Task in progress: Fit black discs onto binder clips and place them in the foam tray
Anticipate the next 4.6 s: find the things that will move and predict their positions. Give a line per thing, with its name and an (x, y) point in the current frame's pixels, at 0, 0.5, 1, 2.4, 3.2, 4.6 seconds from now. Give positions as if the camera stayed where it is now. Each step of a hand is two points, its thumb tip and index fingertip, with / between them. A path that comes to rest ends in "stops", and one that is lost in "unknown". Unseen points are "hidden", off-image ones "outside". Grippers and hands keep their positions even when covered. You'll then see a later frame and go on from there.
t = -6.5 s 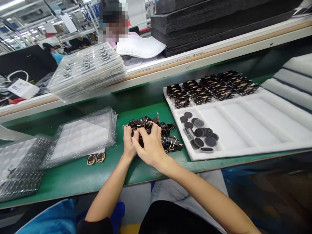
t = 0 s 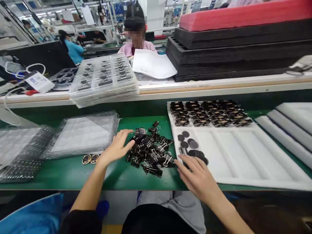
gold-rimmed round part with black disc: hidden (142, 133) (142, 133) (148, 129) (150, 128) (156, 127)
black binder clip: hidden hidden (138, 135) (144, 130) (146, 129) (149, 127)
black binder clip: hidden hidden (164, 131) (152, 127) (153, 126) (166, 126)
left hand: (134, 142)/(135, 135) (136, 133)/(139, 131) (137, 132)/(133, 136) (138, 120)/(138, 126) (143, 118)/(141, 126) (162, 116)/(154, 126)
right hand: (185, 168)/(175, 160) (162, 128)/(154, 128) (169, 130)/(162, 132) (154, 115)/(155, 111) (157, 117)/(155, 111) (177, 127)/(169, 124)

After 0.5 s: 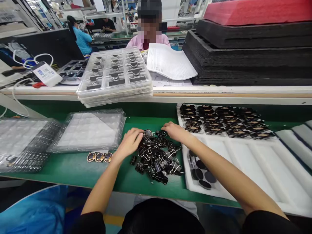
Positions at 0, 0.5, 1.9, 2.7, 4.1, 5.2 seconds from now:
gold-rimmed round part with black disc: (148, 134) (148, 134) (153, 129) (155, 128) (164, 130) (269, 146)
black binder clip: hidden (143, 134) (149, 130) (151, 129) (156, 128) (263, 146)
black binder clip: hidden (171, 135) (159, 128) (160, 128) (176, 132) (276, 147)
left hand: (143, 135)/(146, 134) (143, 134)/(139, 137) (145, 120)/(144, 127) (150, 119)/(148, 126) (174, 122)/(163, 130) (144, 132)/(142, 133)
right hand: (170, 131)/(161, 130) (177, 135)/(170, 136) (162, 116)/(163, 112) (165, 118)/(163, 112) (189, 134)/(180, 130) (224, 151)/(216, 144)

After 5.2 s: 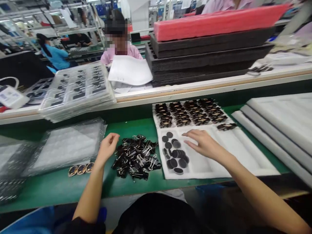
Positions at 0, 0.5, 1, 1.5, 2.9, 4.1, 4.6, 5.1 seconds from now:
gold-rimmed round part: (90, 168) (90, 168) (90, 168) (90, 168) (112, 154) (121, 135) (122, 135) (125, 134)
black disc: hidden (173, 141) (151, 134) (131, 133) (114, 154) (121, 134) (122, 134) (125, 133)
black binder clip: hidden hidden (125, 137) (125, 137) (125, 137) (132, 131) (133, 131) (136, 131)
left hand: (119, 137)/(119, 138) (122, 141)/(119, 146) (119, 127)/(119, 130) (116, 127)/(117, 129) (108, 161)/(113, 160) (119, 134)/(119, 130) (123, 138)/(122, 132) (127, 137)/(124, 129)
right hand: (188, 140)/(183, 135) (175, 145)/(172, 143) (150, 136)/(148, 133) (131, 137)/(127, 133) (121, 155)/(111, 158) (127, 129)/(135, 128) (126, 122)/(134, 123) (136, 120)/(134, 117)

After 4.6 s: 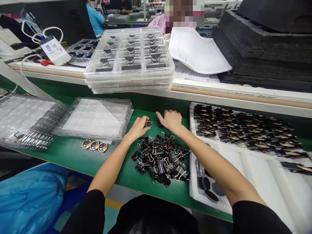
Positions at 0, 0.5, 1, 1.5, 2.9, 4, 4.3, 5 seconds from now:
gold-rimmed round part: (148, 125) (152, 124) (155, 124) (153, 124) (156, 121) (155, 120) (155, 123) (158, 124)
black disc: (148, 124) (151, 123) (155, 123) (153, 123) (156, 120) (155, 120) (155, 122) (158, 124)
black binder clip: (160, 124) (161, 124) (161, 124) (156, 120) (153, 120) (150, 120) (149, 122) (153, 123)
left hand: (149, 127)/(149, 122) (153, 128)/(152, 119) (158, 128)/(156, 119) (157, 128)/(153, 118) (151, 118)/(150, 118) (148, 117)/(147, 121) (147, 118)/(146, 122) (151, 119)/(150, 123)
right hand: (158, 112)/(164, 115) (167, 112)/(165, 108) (169, 114)/(166, 109) (164, 117)/(167, 120) (164, 120)/(167, 126) (166, 110)/(168, 111) (167, 112)/(169, 113) (168, 112)/(171, 113)

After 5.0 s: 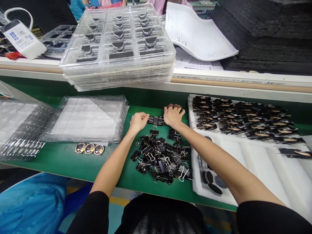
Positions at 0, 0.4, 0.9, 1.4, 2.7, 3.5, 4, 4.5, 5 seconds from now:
gold-rimmed round part: (156, 121) (156, 121) (160, 115) (212, 156) (302, 161) stops
black disc: (156, 120) (156, 120) (160, 114) (212, 155) (302, 159) stops
black binder clip: (151, 120) (151, 120) (153, 115) (190, 150) (291, 159) stops
black binder clip: (161, 121) (161, 121) (170, 116) (251, 167) outside stops
gold-rimmed round part: (98, 150) (98, 150) (98, 150) (98, 150) (98, 150) (99, 151) (121, 151) (148, 118) (147, 118)
black disc: hidden hidden hidden hidden hidden (211, 164) (211, 153) (153, 116) (147, 116)
black binder clip: hidden hidden hidden hidden (171, 134) (171, 134) (171, 134) (167, 130) (164, 126)
left hand: (149, 115)/(148, 120) (149, 116)/(148, 120) (155, 109)/(153, 114) (223, 169)/(229, 155) (145, 128)/(146, 124) (103, 153)/(98, 149) (123, 154)/(121, 144) (148, 123)/(149, 108) (150, 121)/(148, 108)
right hand: (166, 107)/(168, 108) (165, 106)/(168, 107) (169, 121)/(169, 119) (256, 169)/(248, 164) (203, 161)/(199, 156) (208, 168)/(204, 164) (212, 155)/(208, 150) (157, 119)/(153, 120) (157, 118)/(150, 120)

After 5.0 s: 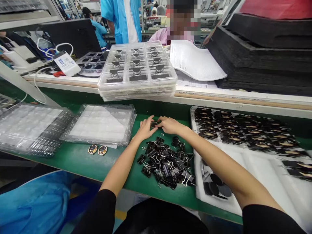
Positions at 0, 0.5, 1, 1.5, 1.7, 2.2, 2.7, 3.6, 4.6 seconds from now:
gold-rimmed round part: (154, 125) (155, 125) (157, 128) (161, 129) (161, 129) (157, 127) (158, 130) (162, 128) (164, 130)
black disc: (154, 124) (155, 125) (157, 128) (161, 129) (161, 128) (157, 126) (158, 129) (162, 127) (164, 130)
black binder clip: (169, 133) (166, 130) (167, 130) (166, 130) (166, 130) (161, 124) (159, 125) (156, 127) (159, 129)
black binder clip: hidden hidden (176, 140) (176, 140) (176, 140) (176, 140) (169, 130) stops
left hand: (156, 128)/(155, 116) (156, 128)/(156, 117) (158, 132)/(157, 119) (162, 134)/(161, 120) (163, 134)/(162, 120) (162, 132)/(157, 119) (134, 144)/(136, 133) (155, 129)/(156, 124) (157, 130)/(159, 126)
right hand: (163, 125)/(156, 127) (166, 126)/(169, 128) (168, 116)/(169, 115) (171, 118)/(171, 116) (172, 118)/(171, 116) (172, 118)/(177, 124) (172, 127)/(176, 131) (173, 118)/(174, 116) (174, 118)/(174, 118)

